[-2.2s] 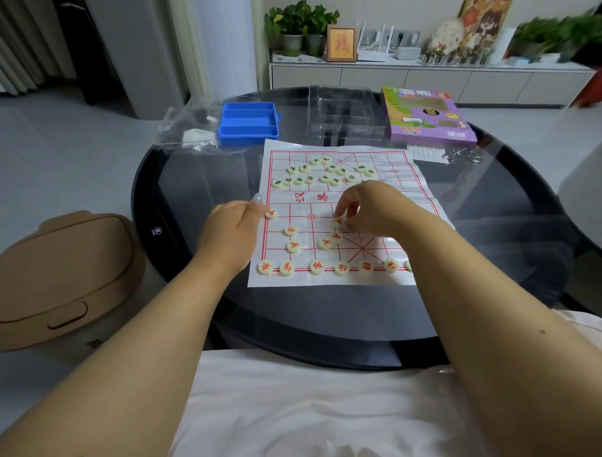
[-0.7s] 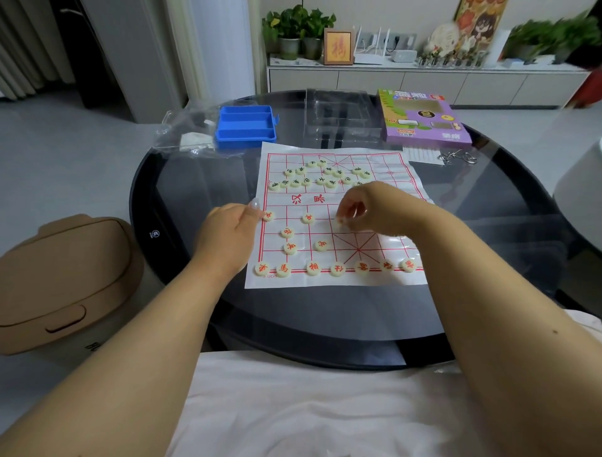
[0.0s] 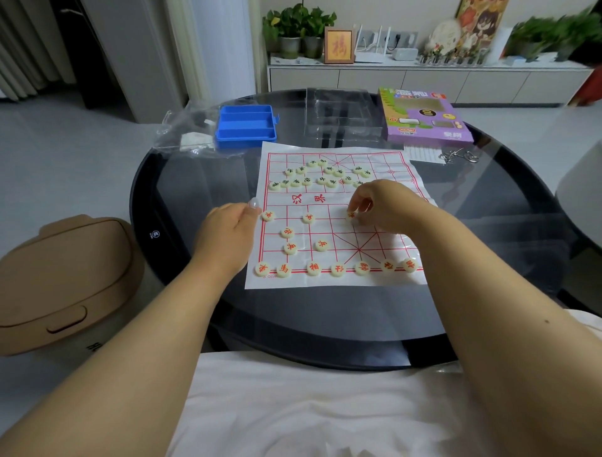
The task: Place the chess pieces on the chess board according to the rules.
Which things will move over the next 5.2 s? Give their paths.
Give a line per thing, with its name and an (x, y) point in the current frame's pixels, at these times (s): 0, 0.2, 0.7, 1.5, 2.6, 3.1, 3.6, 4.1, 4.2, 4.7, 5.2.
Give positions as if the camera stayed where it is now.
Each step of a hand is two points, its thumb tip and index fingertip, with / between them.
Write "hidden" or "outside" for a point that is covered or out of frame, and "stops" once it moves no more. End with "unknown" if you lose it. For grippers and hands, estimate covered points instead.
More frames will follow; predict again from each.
round red soldier chess piece: (322, 246) (322, 246) (321, 245) (391, 214) stops
round red soldier chess piece: (291, 249) (291, 249) (291, 249) (291, 249) (291, 247) (293, 248) (382, 210) (434, 215) (433, 216) (434, 216) hidden
left hand: (253, 198)/(261, 216) (253, 198)/(262, 218) (255, 197)/(262, 218) (254, 197)/(263, 218) (253, 196)/(262, 219) (253, 197)/(262, 220) (254, 197)/(263, 220) (253, 198)/(263, 221) (253, 198)/(264, 222) (252, 198)/(263, 221) (243, 185)/(256, 197)
right hand: (355, 217)/(348, 210) (347, 216)/(341, 201) (321, 248)/(309, 236) (397, 215)/(386, 210) (293, 246)/(282, 239) (294, 247)/(285, 237) (379, 212)/(382, 208) (434, 216)/(432, 214) (435, 215)/(432, 213) (433, 211)/(437, 200) (400, 206)/(401, 198)

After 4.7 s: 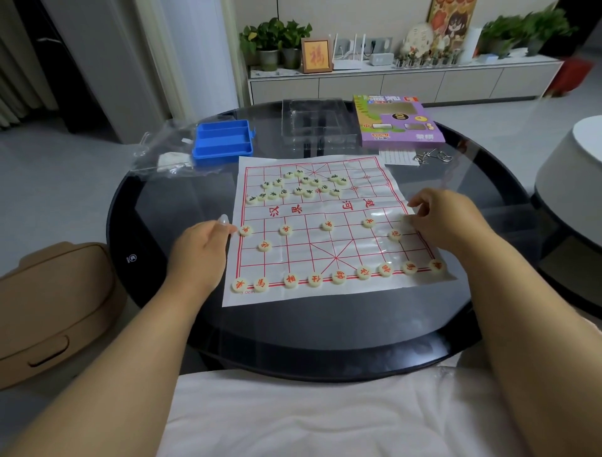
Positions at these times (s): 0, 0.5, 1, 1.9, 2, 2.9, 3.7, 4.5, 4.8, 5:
round black general chess piece: (262, 197) (262, 197) (262, 197) (262, 197) (262, 196) (316, 151) (314, 160) stops
round black advisor chess piece: (290, 174) (290, 174) (290, 174) (290, 174) (290, 174) (290, 174) (290, 174) (313, 137) (330, 159) (328, 160)
left hand: (225, 215)/(239, 236) (215, 203)/(231, 213) (230, 178)/(240, 195) (230, 169)/(242, 187) stops
right hand: (407, 214)/(410, 202) (373, 212)/(374, 203) (354, 188)/(355, 181) (267, 189)/(266, 178) (263, 191)/(261, 179) (317, 152)/(321, 158) (314, 157)/(313, 149) (313, 136)/(317, 140) (331, 163)/(328, 158) (328, 163)/(327, 158)

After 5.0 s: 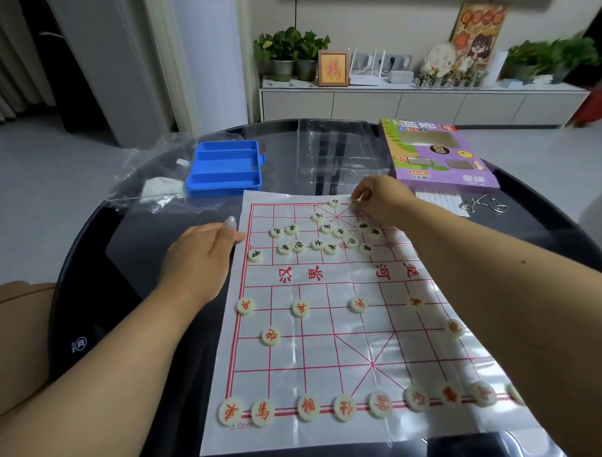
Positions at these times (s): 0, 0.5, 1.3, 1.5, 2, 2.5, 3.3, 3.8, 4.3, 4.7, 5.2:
round black advisor chess piece: (317, 244) (317, 244) (319, 198) (320, 201) (314, 206) stops
round black elephant chess piece: (255, 254) (255, 254) (255, 254) (255, 254) (255, 254) (255, 254) (256, 256) (321, 193) (374, 205) stops
right hand: (353, 205)/(352, 197) (340, 208)/(337, 200) (315, 201)/(318, 194) (316, 201)/(319, 193) (309, 203)/(313, 197) (304, 180)/(307, 180) (249, 252)/(246, 237) (318, 192)/(323, 192) (369, 204)/(373, 201) (382, 202)/(376, 193) (358, 233)/(362, 220)

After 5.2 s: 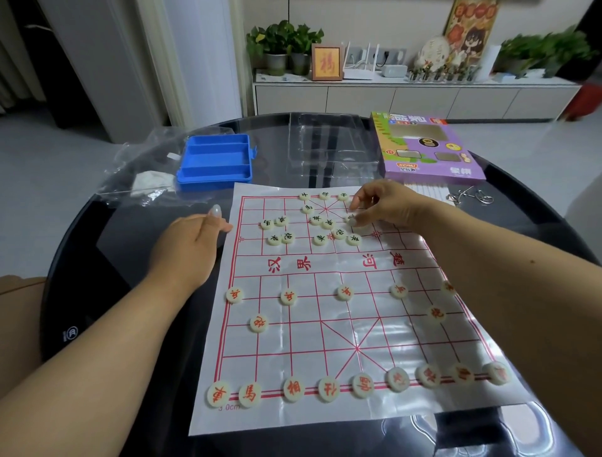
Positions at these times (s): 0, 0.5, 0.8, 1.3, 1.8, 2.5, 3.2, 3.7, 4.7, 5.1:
round black elephant chess piece: (351, 219) (355, 207) (359, 171) (310, 171) (287, 191) (283, 197) stops
round black horse chess piece: (266, 224) (266, 224) (266, 224) (266, 224) (266, 224) (266, 224) (266, 224) (266, 224) (266, 219) (382, 185)
right hand: (347, 225)/(351, 212) (353, 213)/(357, 207) (356, 176)/(363, 172) (309, 177)/(313, 162) (282, 192)/(286, 186) (330, 160)/(333, 163) (365, 196)/(358, 191) (358, 185)/(355, 185) (264, 212)/(264, 203) (379, 184)/(384, 190)

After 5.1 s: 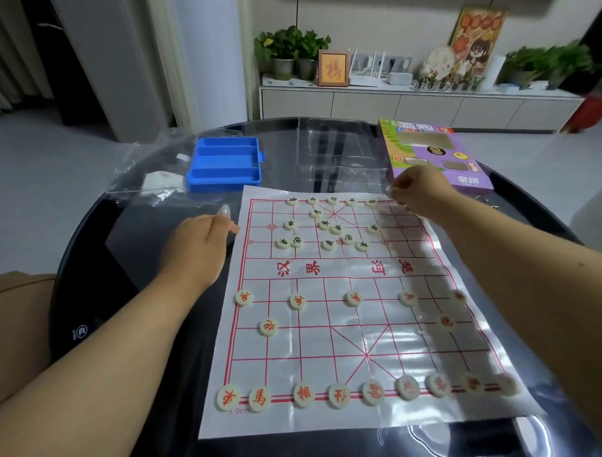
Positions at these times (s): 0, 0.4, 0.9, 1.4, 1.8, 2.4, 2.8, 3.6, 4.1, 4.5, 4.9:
round black chariot chess piece: (283, 243) (283, 243) (283, 243) (283, 243) (282, 241) (406, 198) (404, 199) hidden hidden (403, 203) (403, 203)
round black horse chess piece: (316, 214) (316, 214) (316, 214) (316, 214) (316, 214) (316, 214) (316, 214) (316, 214) (316, 214) (318, 211) (306, 206)
right hand: (388, 191)/(392, 197) (386, 204)/(387, 199) (350, 188)/(351, 185) (283, 242)/(279, 228) (274, 240)/(272, 225) (410, 198)/(405, 194) (414, 201)/(404, 196) (366, 209)/(363, 206) (358, 211)/(357, 209) (316, 207)/(320, 205) (304, 205)/(308, 204)

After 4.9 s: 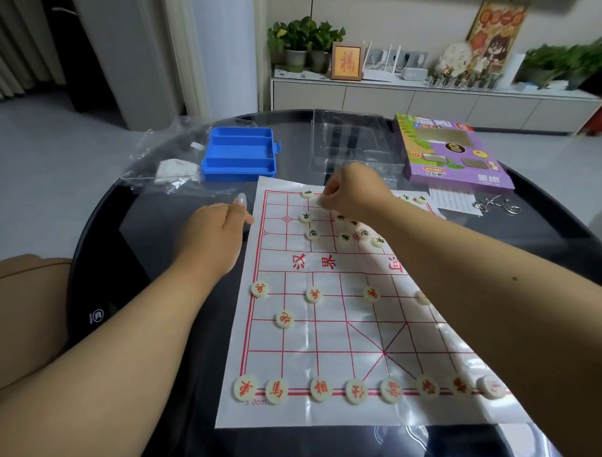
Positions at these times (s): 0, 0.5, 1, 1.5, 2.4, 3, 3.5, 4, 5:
round black horse chess piece: (322, 199) (288, 192) stops
round black chariot chess piece: (345, 238) (345, 238) (345, 238) (345, 238) (345, 238) (345, 238) (336, 228) (274, 188) (267, 192)
right hand: (319, 198)/(324, 198) (284, 190)/(288, 185) (323, 172)/(320, 167) (367, 189)/(363, 185) (395, 223)/(386, 211) (372, 235)/(366, 220) (335, 232)/(330, 223) (269, 189)/(274, 182) (308, 165)/(315, 170)

